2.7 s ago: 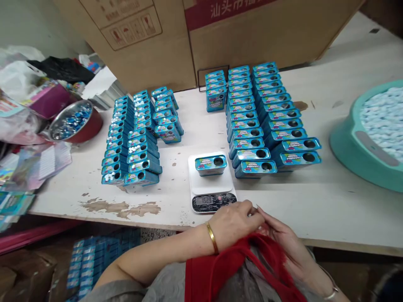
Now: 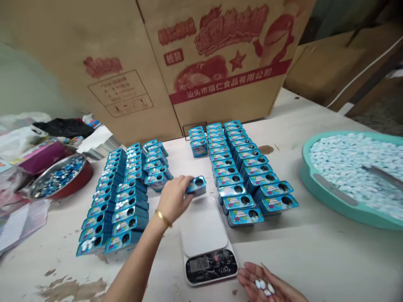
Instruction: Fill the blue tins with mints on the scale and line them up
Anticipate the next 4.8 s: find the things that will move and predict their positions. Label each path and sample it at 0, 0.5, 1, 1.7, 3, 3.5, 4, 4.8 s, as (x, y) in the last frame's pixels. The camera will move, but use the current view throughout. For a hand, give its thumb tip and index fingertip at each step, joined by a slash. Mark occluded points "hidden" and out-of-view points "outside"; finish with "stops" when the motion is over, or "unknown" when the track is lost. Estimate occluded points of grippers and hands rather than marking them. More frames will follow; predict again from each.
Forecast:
blue mint tin: (195, 185) (199, 150) (204, 154) stops
blue mint tin: (157, 181) (157, 181) (159, 182) (209, 231) (204, 226) (203, 223) (203, 233) (198, 228)
handful of white mints: hidden hidden (264, 288) outside (232, 274) (230, 257) (226, 251) (224, 248)
left hand: (193, 191)/(195, 180) (199, 155)/(199, 142) (163, 188)/(163, 186) (213, 228)/(206, 217) (199, 233)/(197, 233) (210, 237)/(203, 211) (201, 240)/(211, 237) (200, 239)/(206, 232)

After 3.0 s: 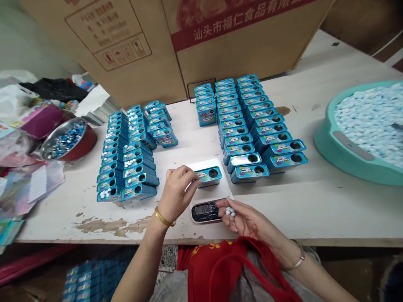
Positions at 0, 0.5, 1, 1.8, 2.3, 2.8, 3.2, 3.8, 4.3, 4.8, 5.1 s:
handful of white mints: (230, 212) (229, 201) (227, 196) (225, 194) (236, 198) (249, 215) (263, 226) (251, 215) (258, 216) (262, 213) (259, 213)
left hand: (202, 182)/(201, 183) (212, 186)/(206, 166) (204, 189)/(213, 185) (202, 189)/(208, 182) (207, 180)/(200, 167) (245, 217)/(249, 208) (263, 225)/(262, 222) (210, 168)/(214, 168) (178, 167)/(177, 163) (180, 180)/(180, 178) (209, 192)/(212, 186)
right hand: (228, 199)/(219, 203) (227, 188)/(222, 191) (223, 183)/(219, 182) (221, 183)/(219, 186) (233, 189)/(227, 187) (244, 203)/(239, 197) (255, 213)/(245, 206) (248, 205)/(243, 199) (251, 204)/(248, 200) (258, 205)/(252, 197) (252, 203)/(246, 197)

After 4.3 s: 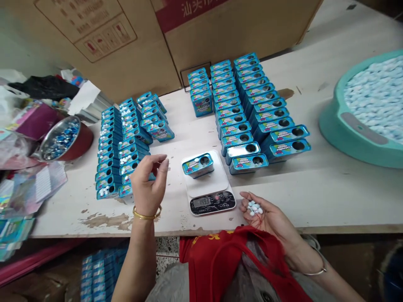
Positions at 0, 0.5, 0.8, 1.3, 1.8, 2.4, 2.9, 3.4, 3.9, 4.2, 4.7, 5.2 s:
handful of white mints: (254, 208) (259, 205) (256, 205) (249, 207) (246, 207) (259, 223) (256, 221) (256, 216) (255, 209) (255, 211) (261, 218) (262, 222)
left hand: (168, 164)/(168, 160) (173, 177)/(173, 174) (205, 186)/(208, 179) (203, 176)/(203, 170) (197, 166)/(199, 156) (254, 215)/(253, 214) (203, 170)/(203, 165) (204, 122)/(211, 114) (196, 130)/(197, 130) (200, 155)/(200, 157) (202, 177)/(199, 158) (257, 225)/(259, 218)
right hand: (248, 197)/(245, 192) (255, 196)/(249, 189) (249, 196)/(243, 190) (243, 196)/(235, 193) (240, 194)/(230, 193) (247, 204)/(237, 191) (247, 201)/(230, 198) (249, 194)/(233, 196) (247, 193)/(235, 196) (248, 194)/(238, 200) (255, 206)/(246, 199) (253, 207)/(242, 201)

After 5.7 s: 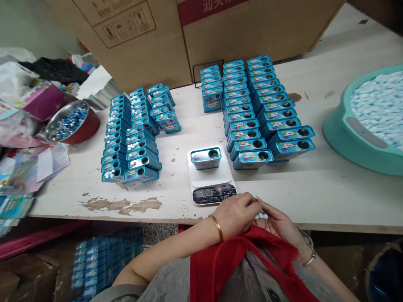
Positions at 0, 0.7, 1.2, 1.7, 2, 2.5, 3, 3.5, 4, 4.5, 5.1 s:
blue mint tin: (206, 158) (206, 158) (207, 103) (212, 103) stops
blue mint tin: (168, 122) (168, 122) (168, 122) (162, 119) (173, 127) (214, 159) (207, 159) (207, 159) (207, 159) (211, 164) (201, 165)
handful of white mints: (261, 216) (254, 205) (253, 203) (252, 200) (261, 206) (261, 211) (268, 225) (262, 216) (243, 183) (232, 181) (230, 178)
left hand: (256, 212)/(256, 210) (212, 163)/(210, 143) (207, 106)/(207, 97) (172, 122)/(168, 114) (178, 127)/(177, 126) (224, 164)/(224, 152) (262, 217)/(258, 213) (255, 214)/(257, 208) (204, 170)/(195, 150) (208, 172)/(219, 165) (201, 174)/(213, 171)
right hand: (254, 202)/(249, 204) (248, 195)/(241, 191) unknown

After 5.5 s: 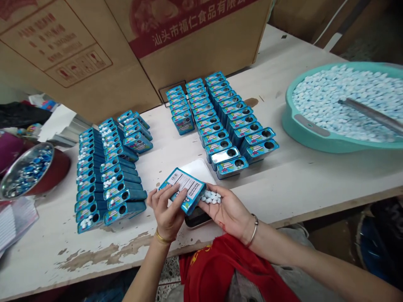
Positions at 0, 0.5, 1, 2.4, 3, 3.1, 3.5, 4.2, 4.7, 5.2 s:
blue mint tin: (183, 190) (189, 181) (190, 181) (190, 181) (190, 181) (190, 181) (190, 181) (181, 125) (185, 133) (185, 133)
blue mint tin: (138, 143) (138, 143) (138, 143) (138, 143) (138, 143) (138, 143) (138, 143) (138, 143) (136, 142) (198, 178)
handful of white mints: (210, 197) (230, 204) (251, 226) (235, 203) (254, 212) (252, 212) (235, 217) (243, 208) (241, 211) (249, 219)
left hand: (181, 200)/(187, 191) (191, 189)/(182, 176) (244, 222)/(247, 218) (190, 177)/(192, 178) (154, 188)/(152, 187) (155, 189)/(152, 187) (217, 208)/(213, 192) (186, 130)/(183, 120) (139, 145)/(139, 143) (197, 180)/(193, 181)
right hand: (206, 185)/(202, 181) (227, 193)/(220, 189) (236, 210)/(229, 208) (231, 192)/(221, 187) (248, 202)/(239, 195) (246, 202)/(237, 196) (228, 202)/(220, 202) (231, 200)/(230, 197) (231, 203)/(228, 200) (239, 210)/(232, 206)

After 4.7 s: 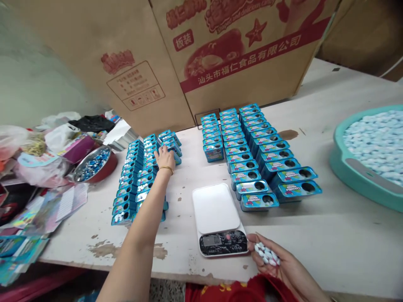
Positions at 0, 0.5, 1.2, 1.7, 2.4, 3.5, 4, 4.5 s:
blue mint tin: (171, 156) (222, 202) (215, 202) (215, 202) (218, 200) (216, 163) stops
blue mint tin: (169, 144) (169, 144) (169, 144) (169, 144) (169, 144) (171, 148) (219, 197) (214, 204)
handful of white mints: (267, 254) (276, 268) (288, 282) (272, 264) (254, 239) (262, 239) (274, 253) (283, 272)
left hand: (173, 159)/(174, 157) (221, 204)/(217, 205) (284, 278)/(278, 267) (262, 259)/(262, 253) (222, 206)/(222, 193) (175, 150)/(173, 147) (218, 200)/(212, 199) (274, 270)/(273, 257)
right hand: (255, 241)/(252, 236) (265, 252)/(256, 245) (267, 253)/(259, 250) (256, 241)/(254, 237) (248, 225)/(239, 221) (254, 227)/(249, 221) (265, 239)/(257, 231) (268, 246)/(262, 240)

